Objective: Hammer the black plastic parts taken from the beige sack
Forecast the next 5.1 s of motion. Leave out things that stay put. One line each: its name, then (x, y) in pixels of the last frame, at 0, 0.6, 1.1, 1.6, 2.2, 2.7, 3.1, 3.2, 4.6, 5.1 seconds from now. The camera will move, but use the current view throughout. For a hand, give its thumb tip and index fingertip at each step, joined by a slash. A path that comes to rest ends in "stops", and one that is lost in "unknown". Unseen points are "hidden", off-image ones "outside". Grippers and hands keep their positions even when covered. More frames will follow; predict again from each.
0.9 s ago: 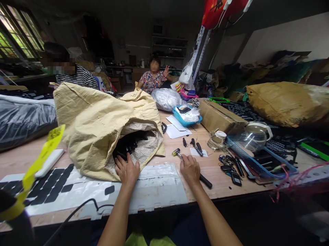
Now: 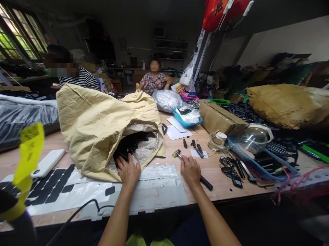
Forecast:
black plastic part: hidden hidden hidden (137, 156) (146, 157) (161, 173) (160, 172) (160, 171) (160, 170) (170, 237)
left hand: (136, 162)/(128, 154) (136, 162)/(128, 154) (137, 162)/(134, 154) (136, 163)/(142, 158) (146, 161)/(151, 152) (158, 175)/(166, 166) (157, 173)/(159, 169) (157, 172)/(159, 169) (157, 172)/(159, 170) (165, 241)/(171, 236)

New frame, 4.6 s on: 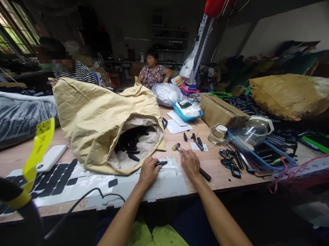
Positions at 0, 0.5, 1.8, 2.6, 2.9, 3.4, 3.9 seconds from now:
small mallet with black handle: (193, 163) (192, 162) (193, 163) (191, 162) (192, 165) (177, 178) (179, 177)
black plastic part: (160, 163) (171, 223) hidden hidden hidden hidden hidden
black plastic part: (134, 158) (134, 158) (135, 158) (159, 164) stops
left hand: (158, 165)/(159, 163) (166, 226)/(172, 222) (134, 160)/(135, 159) (158, 167)/(159, 162) (157, 166)/(158, 164) stops
right hand: (183, 154)/(180, 149) (182, 154)/(180, 149) (183, 154)/(180, 149) (182, 154)/(179, 149) (183, 154)/(178, 149) (170, 171)/(163, 164) (172, 171)/(166, 165)

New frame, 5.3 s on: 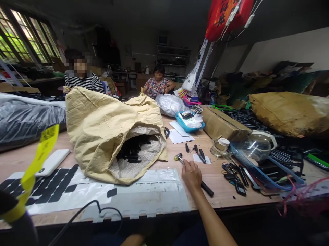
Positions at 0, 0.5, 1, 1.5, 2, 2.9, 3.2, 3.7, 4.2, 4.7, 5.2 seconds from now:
black plastic part: hidden hidden hidden hidden hidden hidden hidden (131, 159) (133, 162) (159, 178) (158, 175)

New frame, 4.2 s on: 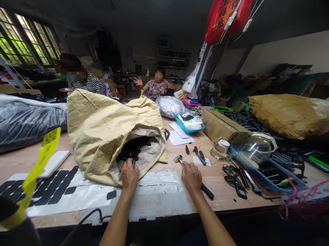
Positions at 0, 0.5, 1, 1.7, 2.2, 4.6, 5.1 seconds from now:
small mallet with black handle: (195, 178) (195, 179) (195, 177) (177, 193) (182, 191) (194, 181) (194, 181)
black plastic part: (133, 163) (159, 180) (158, 177) (159, 176) (159, 177) hidden hidden
left hand: (133, 164)/(133, 160) (156, 182)/(163, 175) (157, 180)/(159, 177) (158, 179)/(159, 179) (159, 180)/(160, 178) outside (142, 165)/(143, 163)
right hand: (185, 168)/(182, 162) (185, 168)/(182, 162) (186, 167)/(182, 161) (170, 185)/(163, 177) (175, 182)/(169, 174) (184, 170)/(180, 164) (183, 171)/(180, 165)

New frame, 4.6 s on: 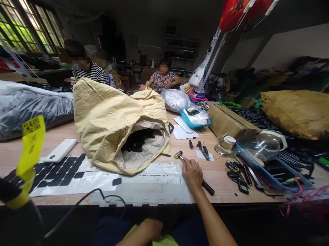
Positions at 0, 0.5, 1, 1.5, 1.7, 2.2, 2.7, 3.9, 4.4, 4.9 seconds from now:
small mallet with black handle: (195, 174) (195, 174) (195, 174) (195, 174) (194, 173) (195, 174) (195, 174) (182, 187) (185, 186) (198, 174)
black plastic part: hidden hidden (127, 149) (162, 166) (164, 172) stops
left hand: (166, 244)/(167, 235) (145, 156)/(146, 154) (134, 154)/(136, 152) (158, 167)/(160, 166) (162, 173)/(165, 172) (165, 174)/(165, 170) (165, 174)/(165, 171) (163, 172)/(163, 172) stops
right hand: (186, 164)/(182, 158) (185, 164)/(182, 158) (185, 164)/(182, 158) (185, 164)/(182, 158) (185, 164)/(181, 158) (185, 164)/(182, 158) (185, 164)/(182, 158) (175, 178)/(168, 171) (178, 177)/(172, 171) (188, 163)/(185, 158)

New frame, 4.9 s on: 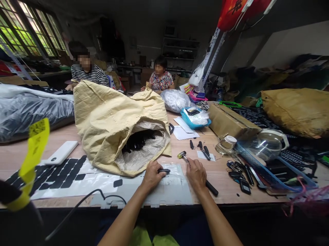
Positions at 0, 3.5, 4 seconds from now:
left hand: (164, 172)/(163, 172) (171, 237)/(171, 244) (146, 144)/(139, 143)

